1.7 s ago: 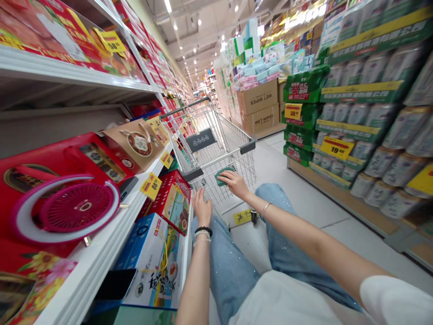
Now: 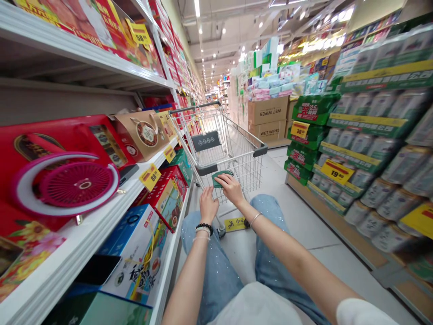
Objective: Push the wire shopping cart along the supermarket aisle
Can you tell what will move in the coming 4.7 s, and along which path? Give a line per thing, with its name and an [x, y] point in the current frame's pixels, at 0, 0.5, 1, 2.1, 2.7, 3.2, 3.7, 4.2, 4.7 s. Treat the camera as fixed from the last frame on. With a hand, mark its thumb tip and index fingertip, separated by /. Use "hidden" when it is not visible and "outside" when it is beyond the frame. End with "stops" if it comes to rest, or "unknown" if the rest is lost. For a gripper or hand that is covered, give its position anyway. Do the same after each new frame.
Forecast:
green cleaning cloth: [222, 178] [224, 177] [234, 182] [255, 160] [263, 158] [278, 151] [289, 155] [290, 162] [283, 164]
left hand: [214, 199]/[213, 186] [217, 197]/[214, 182] [223, 198]/[227, 183] [243, 161]/[245, 155] [249, 149]/[246, 154] [266, 149]/[266, 150] [272, 159]/[274, 146] [264, 180]/[273, 167] [256, 180]/[264, 170]
right hand: [225, 187]/[214, 180] [228, 187]/[216, 181] [240, 188]/[228, 182] [266, 173]/[251, 160] [263, 168]/[251, 164] [283, 160]/[269, 151] [293, 165]/[280, 153] [291, 173]/[278, 162] [287, 174]/[275, 164]

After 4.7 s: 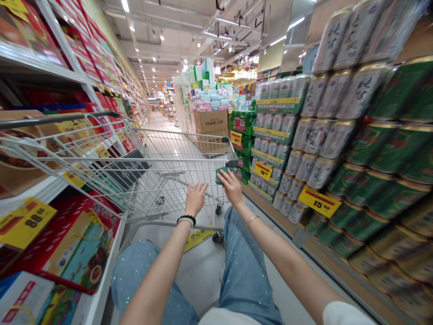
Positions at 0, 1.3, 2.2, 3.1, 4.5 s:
wire shopping cart: [162, 173] [162, 174] [163, 173] [166, 183] [166, 185]
green cleaning cloth: [223, 175] [216, 177] [217, 180] [223, 185] [214, 187]
left hand: [201, 195]/[208, 183] [184, 199]/[187, 186] [190, 197]/[193, 184] [199, 204]/[201, 189] [196, 210]/[198, 192]
right hand: [228, 184]/[216, 176] [222, 187]/[210, 176] [223, 189]/[210, 179] [227, 193]/[214, 185] [219, 195]/[206, 185]

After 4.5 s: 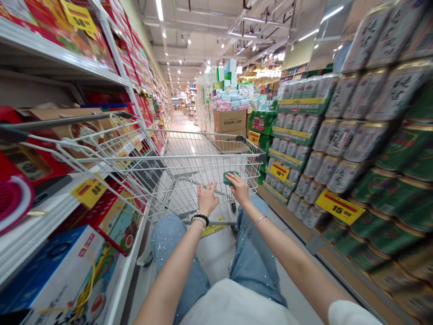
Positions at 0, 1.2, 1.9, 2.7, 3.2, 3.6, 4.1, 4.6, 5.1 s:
green cleaning cloth: [231, 178] [217, 173] [215, 180] [209, 172] [203, 172] [204, 176] [203, 179] [202, 182] [205, 185]
left hand: [213, 196]/[216, 181] [195, 193]/[197, 183] [197, 195]/[199, 183] [199, 199]/[201, 185] [177, 202]/[181, 188] [180, 201]/[184, 188] [183, 203]/[186, 188] [185, 202]/[188, 187] [188, 204]/[191, 189]
right hand: [234, 185]/[223, 175] [221, 182]/[210, 173] [219, 187]/[207, 180] [215, 180]/[204, 173] [211, 181]/[198, 175] [210, 183]/[197, 177] [208, 185]/[195, 179] [209, 188]/[196, 181] [210, 190]/[198, 184]

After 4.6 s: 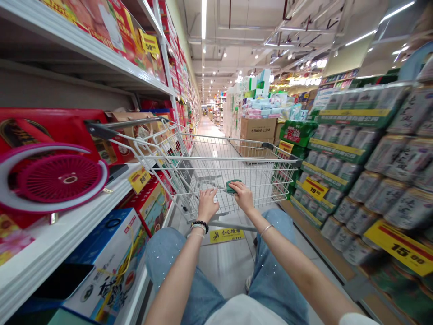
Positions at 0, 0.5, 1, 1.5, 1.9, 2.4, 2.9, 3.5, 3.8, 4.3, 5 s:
green cleaning cloth: [233, 187] [235, 189] [232, 189] [222, 179] [218, 175] [215, 182] [215, 189] [211, 192] [197, 175] [200, 179] [210, 190]
left hand: [214, 203]/[218, 190] [217, 206]/[221, 191] [217, 205]/[222, 191] [203, 205]/[208, 191] [206, 205]/[209, 191] [206, 206]/[209, 192] [198, 206]/[203, 194] [189, 208]/[192, 194] stops
right hand: [239, 193]/[227, 185] [240, 196]/[229, 188] [237, 196]/[225, 188] [227, 189]/[215, 181] [223, 184]/[212, 176] [220, 190]/[209, 182] [220, 195]/[209, 187] [215, 197]/[204, 191] [197, 183]/[187, 177] [200, 187]/[190, 182] [213, 196]/[202, 191]

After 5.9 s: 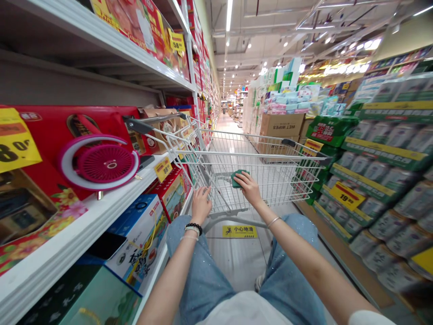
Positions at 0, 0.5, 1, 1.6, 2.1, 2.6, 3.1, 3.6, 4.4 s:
green cleaning cloth: [239, 178] [218, 164] [207, 167] [209, 163] [216, 167] [218, 165] [229, 173] [239, 187] [242, 190]
left hand: [207, 201]/[211, 187] [199, 181]/[199, 165] [198, 177]/[199, 163] [197, 178]/[199, 164] [197, 178]/[199, 164] [196, 178]/[199, 164] [205, 185]/[205, 171] [233, 197]/[235, 187] [247, 201]/[244, 196]
right hand: [246, 186]/[233, 179] [226, 174]/[213, 166] [212, 170]/[201, 163] [215, 171]/[204, 163] [222, 172]/[210, 163] [225, 172]/[212, 164] [230, 177]/[225, 169] [242, 190]/[242, 188] [251, 188]/[245, 191]

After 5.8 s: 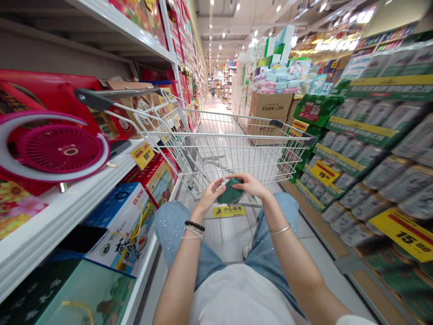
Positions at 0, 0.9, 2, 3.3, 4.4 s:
green cleaning cloth: [231, 191] [232, 195] [230, 192] [199, 143] [201, 141]
left hand: [225, 187]/[224, 183] [233, 194]/[234, 192] [221, 189]/[224, 195] [180, 162]/[174, 148] [180, 163]/[175, 147]
right hand: [233, 187]/[228, 179] [234, 180]/[230, 167] [234, 191]/[238, 191] [202, 149]/[194, 138] [199, 150]/[193, 145]

